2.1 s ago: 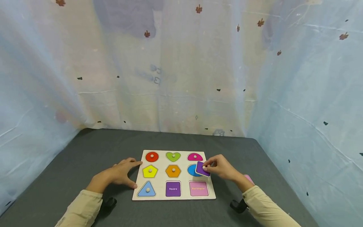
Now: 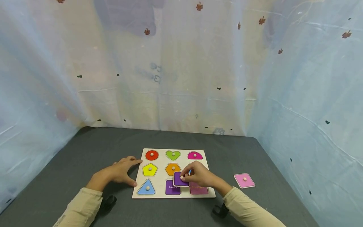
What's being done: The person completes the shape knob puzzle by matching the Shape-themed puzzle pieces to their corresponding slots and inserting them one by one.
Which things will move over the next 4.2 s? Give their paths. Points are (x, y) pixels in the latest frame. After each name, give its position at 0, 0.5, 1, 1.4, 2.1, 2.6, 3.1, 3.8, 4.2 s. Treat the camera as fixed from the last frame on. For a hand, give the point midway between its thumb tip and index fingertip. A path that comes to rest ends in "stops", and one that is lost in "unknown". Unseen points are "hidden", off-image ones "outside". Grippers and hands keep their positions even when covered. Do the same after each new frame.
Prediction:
purple square puzzle piece: (181, 180) (176, 184) (174, 186) stops
right hand: (178, 180) (173, 185) (171, 187) (170, 187) (175, 185) (187, 182) (199, 179) (215, 179) (220, 177)

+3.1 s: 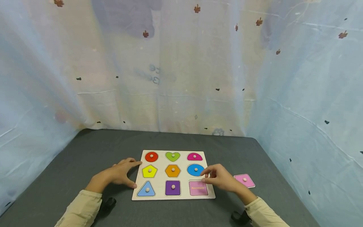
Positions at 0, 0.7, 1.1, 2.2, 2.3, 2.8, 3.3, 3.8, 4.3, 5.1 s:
pink rectangle puzzle piece: (244, 181) (244, 181) (244, 181) (244, 181) (244, 181) (244, 181) (244, 181) (244, 181) (244, 180) (237, 178)
right hand: (199, 180) (214, 180) (220, 178) (233, 177) (234, 177) (239, 177) (242, 179) (242, 181) (242, 180) (235, 178)

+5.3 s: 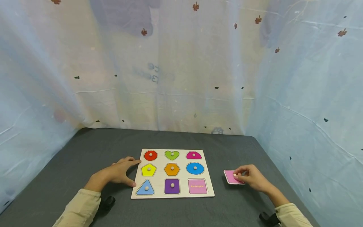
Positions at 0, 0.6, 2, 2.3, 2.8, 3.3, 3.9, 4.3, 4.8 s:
pink rectangle puzzle piece: (234, 177) (228, 177) (213, 181) (209, 181) (205, 183) (202, 185) (198, 185) stops
right hand: (232, 177) (226, 177) (210, 180) (207, 181) (203, 183) (199, 186) (196, 186) stops

